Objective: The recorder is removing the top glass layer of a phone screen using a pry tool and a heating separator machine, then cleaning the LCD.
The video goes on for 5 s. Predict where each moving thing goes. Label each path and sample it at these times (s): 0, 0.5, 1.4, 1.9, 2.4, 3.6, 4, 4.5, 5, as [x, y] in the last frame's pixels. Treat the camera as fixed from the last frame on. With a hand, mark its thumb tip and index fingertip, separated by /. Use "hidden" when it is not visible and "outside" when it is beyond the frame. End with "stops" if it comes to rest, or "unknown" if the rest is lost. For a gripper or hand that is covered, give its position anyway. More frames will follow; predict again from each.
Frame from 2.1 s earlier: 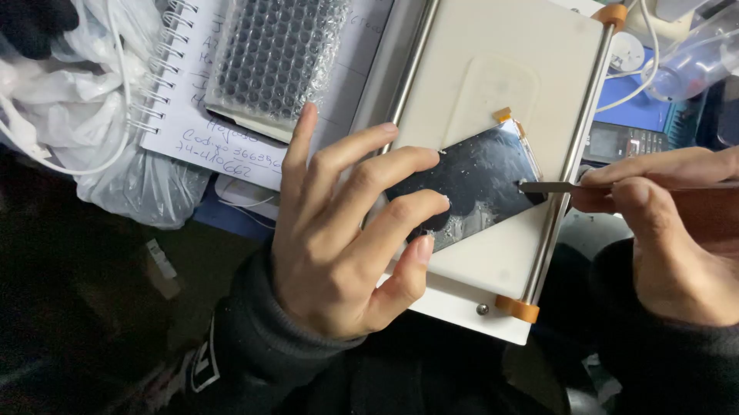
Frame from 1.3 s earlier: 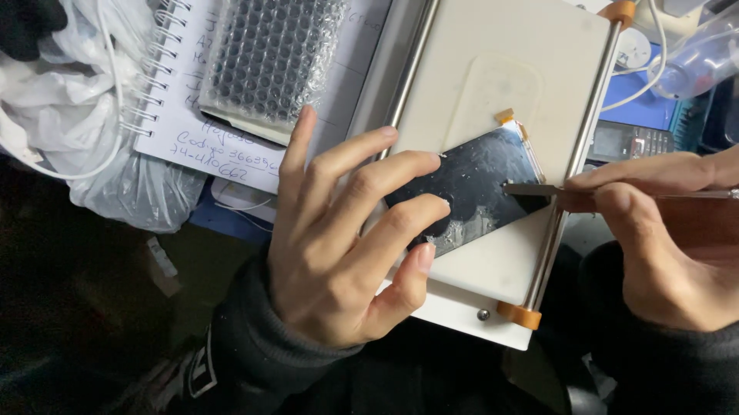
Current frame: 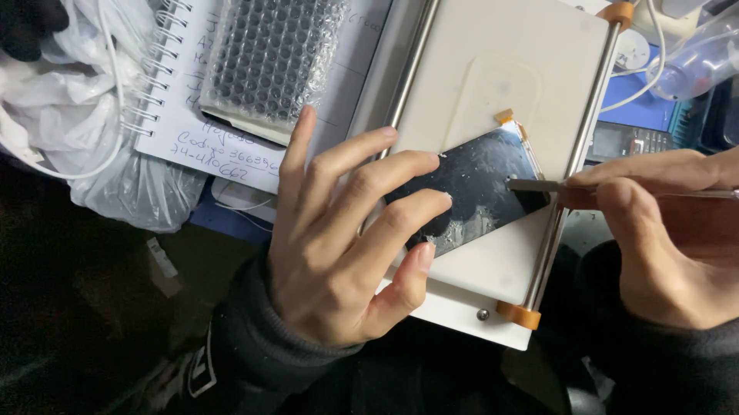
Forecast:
thin metal scraper tool: [607, 189] [611, 190] [611, 182] [631, 193] [624, 201] [622, 208] [624, 206] [607, 207] [587, 216]
right hand: [613, 171]/[600, 181] [620, 175]/[607, 187] [616, 165]/[602, 170] [648, 183]/[627, 192] [639, 186]/[618, 198] [640, 195]/[621, 210] [635, 193]/[610, 212] [612, 197]/[594, 203] [592, 202]/[607, 198]

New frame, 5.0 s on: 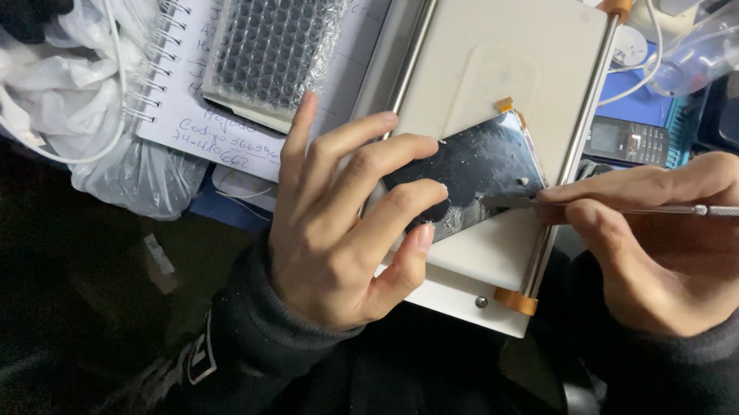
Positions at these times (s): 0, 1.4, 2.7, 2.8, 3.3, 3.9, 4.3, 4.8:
right hand: [591, 191]/[607, 189] [601, 197]/[599, 211] [586, 194]/[621, 181] [596, 195]/[595, 208] [600, 191]/[592, 212] [597, 198]/[581, 214] [593, 199]/[606, 192] [587, 200]/[605, 185]

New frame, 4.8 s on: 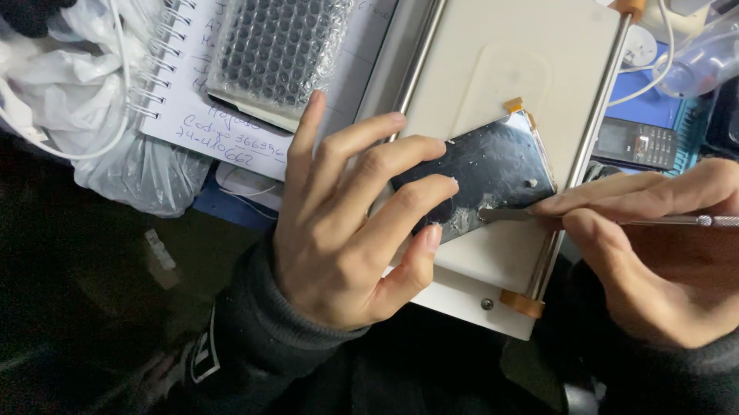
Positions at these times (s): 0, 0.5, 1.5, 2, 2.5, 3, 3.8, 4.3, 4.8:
thin metal scraper tool: [582, 217] [581, 212] [596, 213] [601, 212] [605, 215] [600, 212] [604, 212] [611, 209] [602, 211]
right hand: [591, 202]/[609, 188] [596, 195]/[603, 195] [598, 193]/[584, 212] [597, 192]/[584, 202] [605, 197]/[587, 221] [594, 194]/[582, 201] [603, 197]/[591, 209] [613, 191]/[594, 196] [600, 197]/[589, 203]

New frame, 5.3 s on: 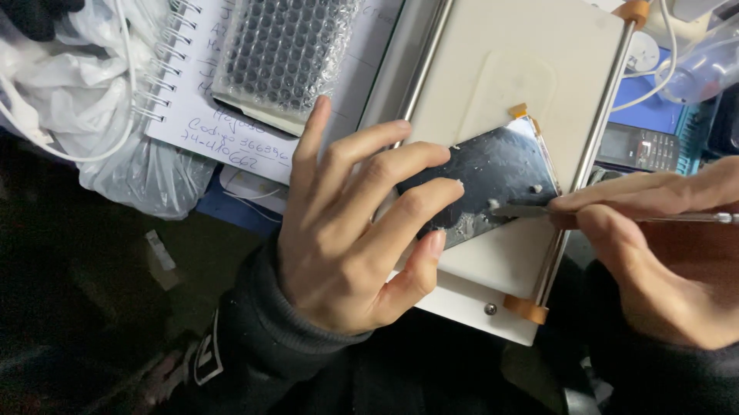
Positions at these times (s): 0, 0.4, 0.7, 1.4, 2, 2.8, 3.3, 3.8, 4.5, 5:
right hand: [598, 203]/[590, 216] [599, 205]/[590, 216] [589, 194]/[610, 199] [604, 188]/[590, 204] [587, 193]/[593, 193] [589, 204]/[580, 204] [594, 188]/[581, 207] [597, 204]/[590, 214] [599, 193]/[588, 208] [617, 226]/[594, 211]

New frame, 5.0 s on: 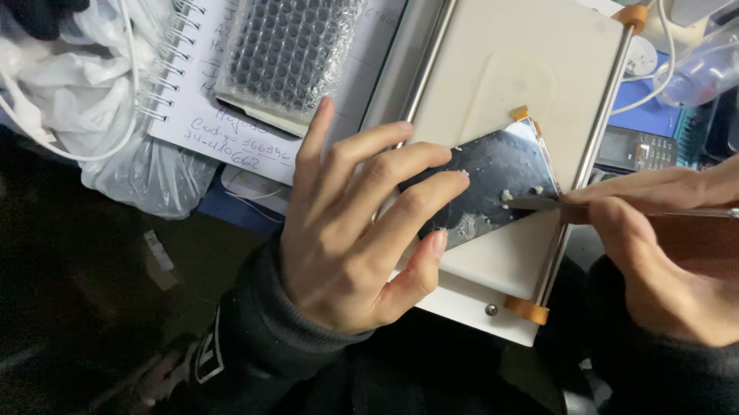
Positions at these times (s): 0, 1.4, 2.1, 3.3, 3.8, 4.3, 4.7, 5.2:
thin metal scraper tool: [607, 207] [609, 203] [616, 209] [617, 217] [608, 217] [603, 220] [584, 223] [587, 221]
right hand: [617, 221]/[594, 206] [598, 190]/[586, 193] [601, 192]/[600, 182] [635, 201]/[627, 204] [627, 198]/[615, 211] [613, 201]/[600, 220] [583, 210]/[585, 218] [588, 209]/[594, 212]

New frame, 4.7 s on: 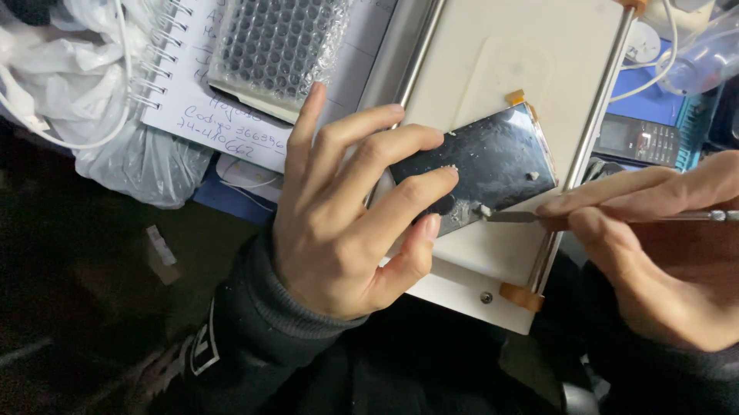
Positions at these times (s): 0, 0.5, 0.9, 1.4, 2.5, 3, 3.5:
left hand: [429, 219]/[445, 176] [428, 219]/[443, 174] [431, 215]/[453, 161] stops
right hand: [588, 202]/[590, 211] [593, 202]/[599, 204] [606, 205]/[626, 193] [601, 199]/[594, 221] [595, 205]/[610, 199] [596, 211]/[583, 215] [587, 204]/[580, 210]

